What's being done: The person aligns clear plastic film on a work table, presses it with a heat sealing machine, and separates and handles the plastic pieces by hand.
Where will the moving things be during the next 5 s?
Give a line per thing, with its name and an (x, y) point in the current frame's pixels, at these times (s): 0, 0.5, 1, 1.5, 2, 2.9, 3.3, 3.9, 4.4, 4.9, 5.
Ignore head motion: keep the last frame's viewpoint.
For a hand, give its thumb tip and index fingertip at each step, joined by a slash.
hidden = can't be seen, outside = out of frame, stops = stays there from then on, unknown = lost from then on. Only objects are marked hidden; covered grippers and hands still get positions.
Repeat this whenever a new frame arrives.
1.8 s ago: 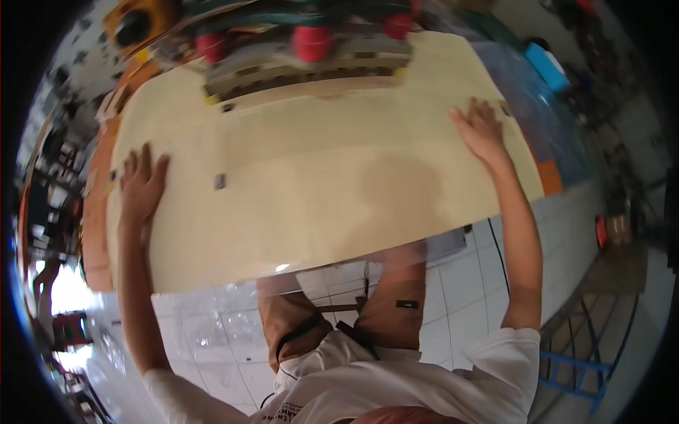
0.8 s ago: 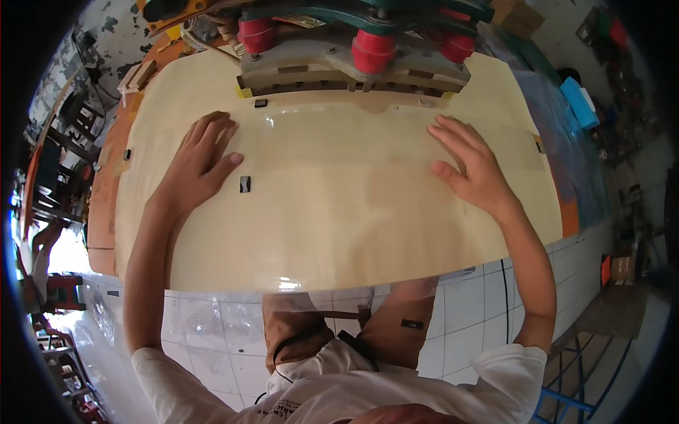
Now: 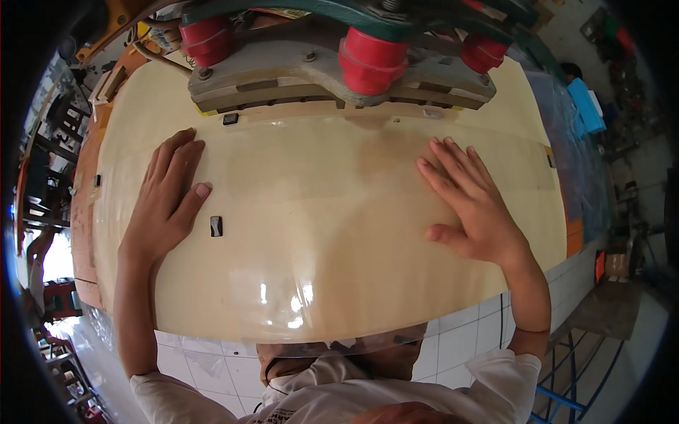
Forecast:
clear plastic film sheet: (329, 220) (330, 221) (330, 221) (329, 220) (324, 218) (308, 227) (299, 227) (349, 218) (334, 224) stops
left hand: (200, 185)/(197, 144) (202, 182)/(197, 139) (203, 182)/(197, 140) (200, 182)/(194, 140) (193, 184)/(186, 143) (176, 171)/(162, 137) (144, 157)/(124, 147) unknown

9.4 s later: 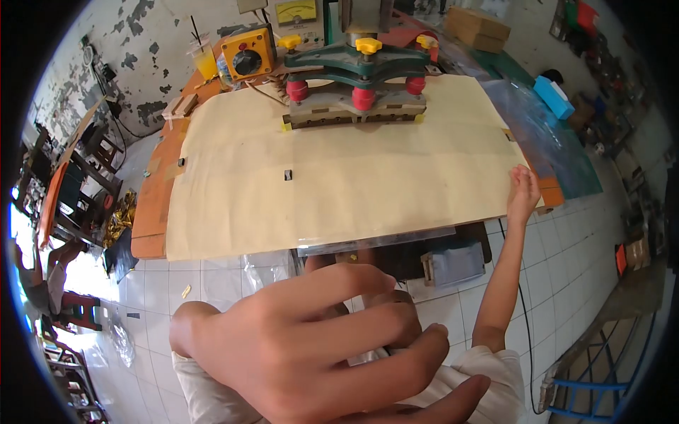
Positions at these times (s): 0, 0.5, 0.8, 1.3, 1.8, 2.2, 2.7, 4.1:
left hand: (431, 356)/(474, 373) (327, 354)/(338, 363) (256, 254)/(262, 255) (219, 204)/(221, 197) (214, 202)/(217, 194) (209, 200)/(213, 192) (213, 204)/(218, 196) (214, 205)/(219, 199)
right hand: (525, 170)/(519, 167) (525, 169)/(520, 166) (524, 170)/(518, 166) (522, 170)/(516, 167) (521, 169)/(516, 166) (503, 137)/(518, 141) (498, 135)/(504, 139) (416, 139)/(423, 120)

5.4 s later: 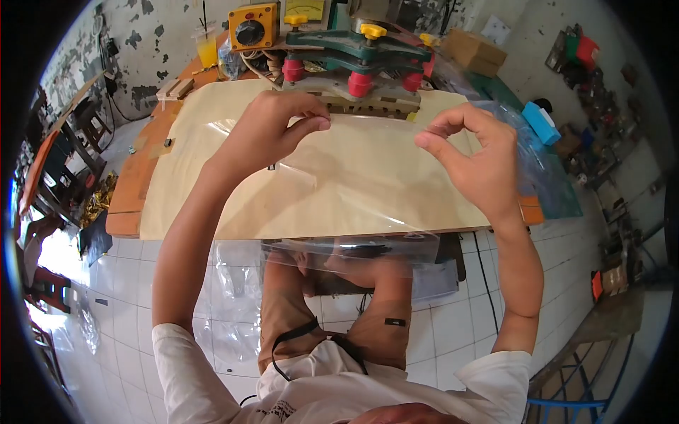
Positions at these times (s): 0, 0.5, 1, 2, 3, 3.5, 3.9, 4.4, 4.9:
clear plastic film sheet: (350, 185) (349, 182) (335, 181) (326, 212) (343, 216) (343, 215) (344, 214) (338, 193) (336, 197)
left hand: (325, 122)/(321, 117) (314, 132)/(311, 125) (300, 107)/(299, 103) (199, 149)/(200, 161) (265, 240)/(284, 200) (241, 217)/(267, 194) (236, 190)/(245, 183) (170, 141)/(164, 137) (138, 156)/(136, 151)
right hand: (425, 138)/(436, 132) (421, 128)/(432, 120) (419, 145)/(429, 144) (455, 176)/(451, 174) (417, 196)/(417, 179) (446, 222)/(426, 197) (461, 173)/(459, 171) (514, 145)/(528, 155) (530, 175)/(537, 179)

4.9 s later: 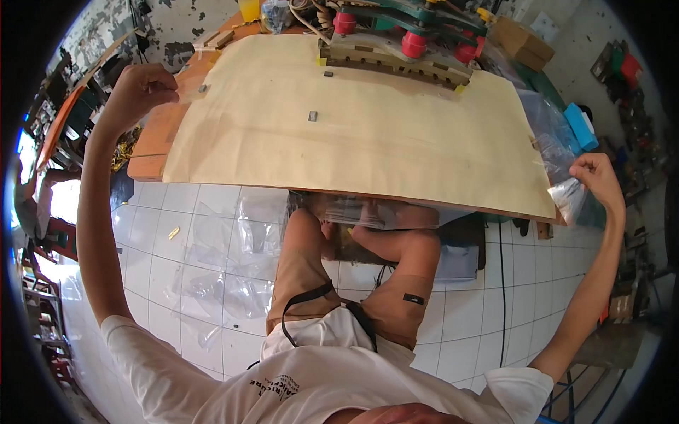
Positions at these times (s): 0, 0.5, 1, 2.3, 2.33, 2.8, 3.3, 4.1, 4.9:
clear plastic film sheet: (377, 157) (373, 157) (371, 154) (358, 151) (358, 151) (356, 150) (391, 150) (364, 146) (366, 146)
left hand: (170, 93)/(168, 88) (156, 89)/(159, 85) (208, 82)/(206, 75) (251, 91)/(241, 79) (252, 91)/(240, 79) (254, 93)/(233, 80) stops
right hand: (572, 171)/(577, 176) (579, 166)/(578, 164) (540, 139)/(545, 129) (490, 125)/(507, 123) (489, 125)/(507, 123) (488, 122)/(508, 122) (492, 127)/(515, 130) stops

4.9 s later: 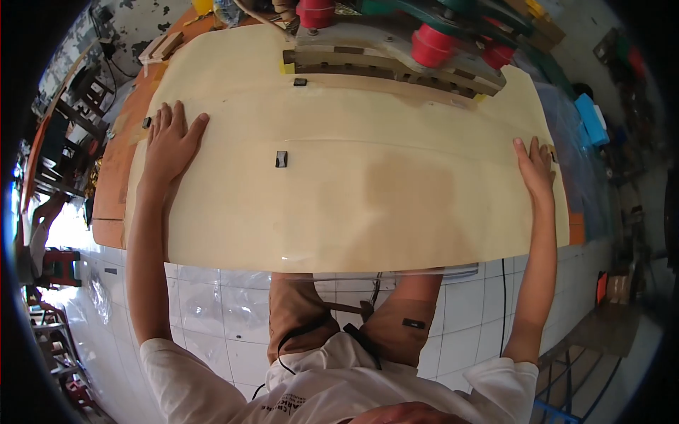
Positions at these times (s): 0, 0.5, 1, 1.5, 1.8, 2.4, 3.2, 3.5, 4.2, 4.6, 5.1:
clear plastic film sheet: (359, 183) (359, 183) (360, 183) (361, 183) (362, 183) (341, 183) (346, 183) stops

